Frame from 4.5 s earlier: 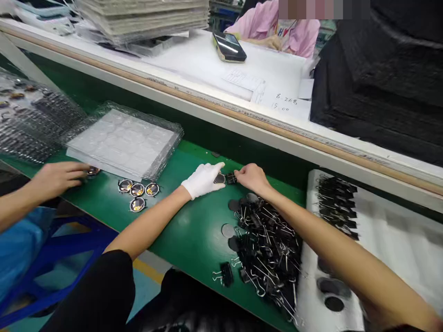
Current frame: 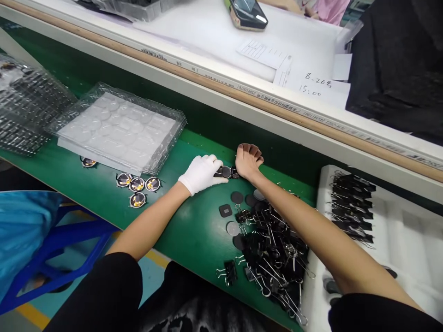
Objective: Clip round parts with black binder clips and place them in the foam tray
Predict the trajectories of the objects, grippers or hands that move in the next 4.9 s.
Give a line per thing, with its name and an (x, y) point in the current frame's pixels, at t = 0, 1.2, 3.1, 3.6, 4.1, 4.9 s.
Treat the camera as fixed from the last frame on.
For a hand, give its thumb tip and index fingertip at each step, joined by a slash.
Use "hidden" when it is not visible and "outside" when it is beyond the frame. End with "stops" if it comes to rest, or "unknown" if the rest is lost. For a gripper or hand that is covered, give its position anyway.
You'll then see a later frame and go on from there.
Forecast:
round watch part with black cover: (226, 172) outside hidden hidden hidden hidden
black binder clip: (219, 172) (420, 254) hidden hidden hidden hidden
black binder clip: (235, 172) outside hidden hidden hidden hidden
round black and gold watch part: (152, 184) (152, 184) (152, 184) (205, 183) (222, 181) (222, 178)
black round pad: (237, 197) (237, 197) (237, 197) (237, 197) (225, 175) (220, 175)
left hand: (226, 180)/(219, 167) (228, 157)/(227, 167) (166, 199)/(155, 182) (206, 191)/(199, 171) (224, 186)/(216, 174) (226, 182)/(225, 169)
right hand: (241, 146)/(238, 148) (430, 270)/(416, 250) (310, 267)/(290, 249) (229, 227)/(229, 217) (227, 183)/(223, 176) (249, 172)/(249, 178)

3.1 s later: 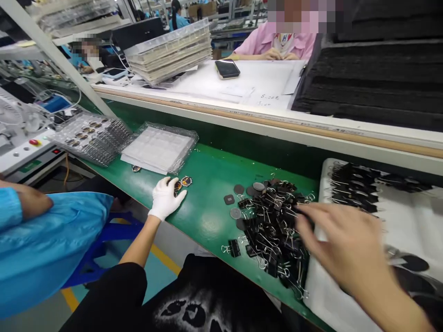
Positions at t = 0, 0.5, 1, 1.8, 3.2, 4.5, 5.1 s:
round black and gold watch part: (186, 181) (211, 176) (224, 174) (223, 171) (227, 170) (228, 175) (227, 168)
black binder clip: hidden hidden hidden (244, 171) (238, 173) (223, 175) hidden
black round pad: (239, 189) (239, 189) (229, 173) (226, 173) (230, 174) (231, 177) (231, 170)
left hand: (185, 190)/(177, 179) (214, 184)/(209, 170) (228, 181)/(223, 173) (229, 177)/(229, 167) (232, 177)/(227, 171) (227, 183)/(228, 169) (232, 175)/(223, 165)
right hand: (281, 219)/(270, 212) (231, 208)/(232, 202) (230, 178)/(227, 173) (245, 166)/(246, 171) (241, 153)/(243, 154) (249, 202)/(248, 206) (243, 165)/(246, 168)

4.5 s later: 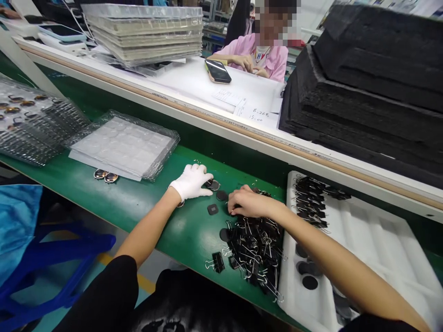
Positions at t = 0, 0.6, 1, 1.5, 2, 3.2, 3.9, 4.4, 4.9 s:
round black and gold watch part: (214, 185) (214, 178) (213, 179) (215, 179) (219, 179) (263, 216) (317, 201) (342, 194) (340, 198)
black binder clip: (207, 184) hidden hidden hidden hidden (253, 213) (305, 197) (330, 190) (333, 196)
black binder clip: hidden (224, 178) (223, 179) (224, 180) (226, 179) (275, 221) (327, 207) (351, 201) (347, 202)
black round pad: (214, 185) (214, 178) (213, 179) (215, 179) (218, 179) (266, 215) (318, 200) (341, 193) hidden
left hand: (211, 192)/(212, 177) (216, 184)/(206, 172) (211, 183)/(208, 175) (212, 182)/(211, 175) (216, 182)/(216, 174) (257, 195)/(251, 209) (213, 219)/(218, 218) (216, 218)/(223, 219) (192, 200)/(186, 185)
right hand: (234, 214)/(233, 219) (226, 173)/(229, 177) (219, 155)/(218, 158) (225, 157)/(222, 160) (227, 158)/(225, 162) (275, 226)/(268, 216) unknown

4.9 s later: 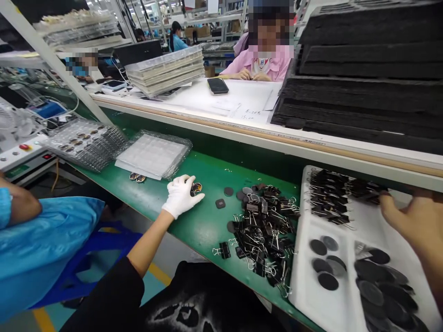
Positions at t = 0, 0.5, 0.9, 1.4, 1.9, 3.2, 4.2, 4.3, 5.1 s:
round black and gold watch part: (197, 188) (218, 182) (219, 181) (220, 183) (220, 183) (212, 176) stops
black binder clip: hidden hidden hidden hidden (244, 192) hidden (223, 177) (224, 177) (220, 174)
black binder clip: hidden hidden hidden hidden hidden hidden (257, 178) (257, 178) (242, 177)
black round pad: (228, 191) (229, 188) (221, 181) (221, 184) (221, 184) (213, 177) stops
left hand: (201, 194)/(196, 182) (221, 188)/(218, 180) (221, 188)/(218, 179) (223, 188)/(222, 181) (223, 187)/(223, 179) (213, 182)/(213, 171) (215, 179)/(216, 172) (215, 179)/(217, 172) (218, 183)/(221, 166)
right hand: (375, 182)/(378, 185) (234, 195)/(227, 187) (225, 180)/(222, 180) (246, 201)/(244, 196) (246, 188)/(248, 189) (217, 165)/(220, 168) (230, 156)/(232, 159) (231, 156)/(233, 159) (251, 169)/(250, 167)

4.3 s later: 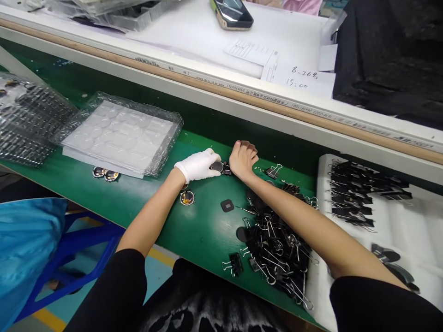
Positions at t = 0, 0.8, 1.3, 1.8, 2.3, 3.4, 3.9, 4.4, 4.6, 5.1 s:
round black and gold watch part: (217, 167) (217, 170) (216, 176) (224, 176) (230, 172) (437, 217) (406, 194) hidden hidden hidden
round black and gold watch part: (187, 197) (187, 197) (187, 197) (187, 197) (187, 197) (187, 197) (187, 197) (187, 196) (184, 195) (192, 186)
black binder clip: (226, 168) (224, 168) (221, 170) (218, 173) (221, 172) (410, 210) (389, 190) hidden hidden hidden
black binder clip: (271, 172) (252, 170) (241, 169) (236, 172) (238, 172) hidden (423, 201) hidden hidden hidden
black round pad: (217, 166) (217, 170) (216, 176) (224, 176) (230, 172) (437, 217) (406, 194) hidden hidden hidden
left hand: (218, 173)/(218, 163) (222, 180)/(226, 157) (219, 186)/(222, 166) (218, 181)/(219, 168) (224, 179)/(218, 168) (242, 225)/(244, 225) (233, 230)/(238, 235) (196, 200)/(193, 189) (183, 205)/(187, 186) (214, 193)/(212, 180)
right hand: (239, 142)/(238, 144) (264, 160)/(262, 157) (246, 165)/(243, 167) (236, 143)/(237, 145) (245, 146)/(242, 146) (423, 218)/(407, 202) (398, 196)/(396, 189) (374, 235)/(363, 223) (316, 228)/(299, 219) (235, 208)/(234, 199)

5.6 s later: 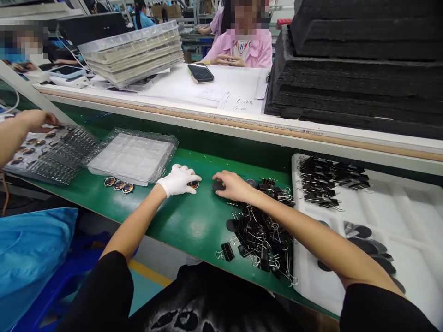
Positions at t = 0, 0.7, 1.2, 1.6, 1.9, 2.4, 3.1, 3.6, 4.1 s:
round black and gold watch part: (194, 184) (210, 181) (212, 181) (214, 181) (214, 181) (213, 181) (211, 175) (213, 174) (217, 173)
black square pad: (218, 185) (212, 180) (213, 180) (214, 181) (214, 180) (214, 181) (212, 176) (213, 175) (218, 174)
left hand: (195, 191)/(199, 181) (216, 188)/(209, 176) (215, 187)/(211, 176) (215, 186)/(214, 179) (215, 187)/(213, 181) (215, 186)/(213, 175) (214, 182)/(209, 161) (213, 180)/(211, 159) (218, 178)/(216, 156)
right hand: (218, 192)/(213, 182) (215, 183)/(212, 186) (226, 184)/(219, 183) (220, 185)/(215, 171) (217, 184)/(213, 178) (226, 202)/(228, 192) (223, 176)/(228, 172) (225, 154)/(227, 156) (231, 155)/(232, 156)

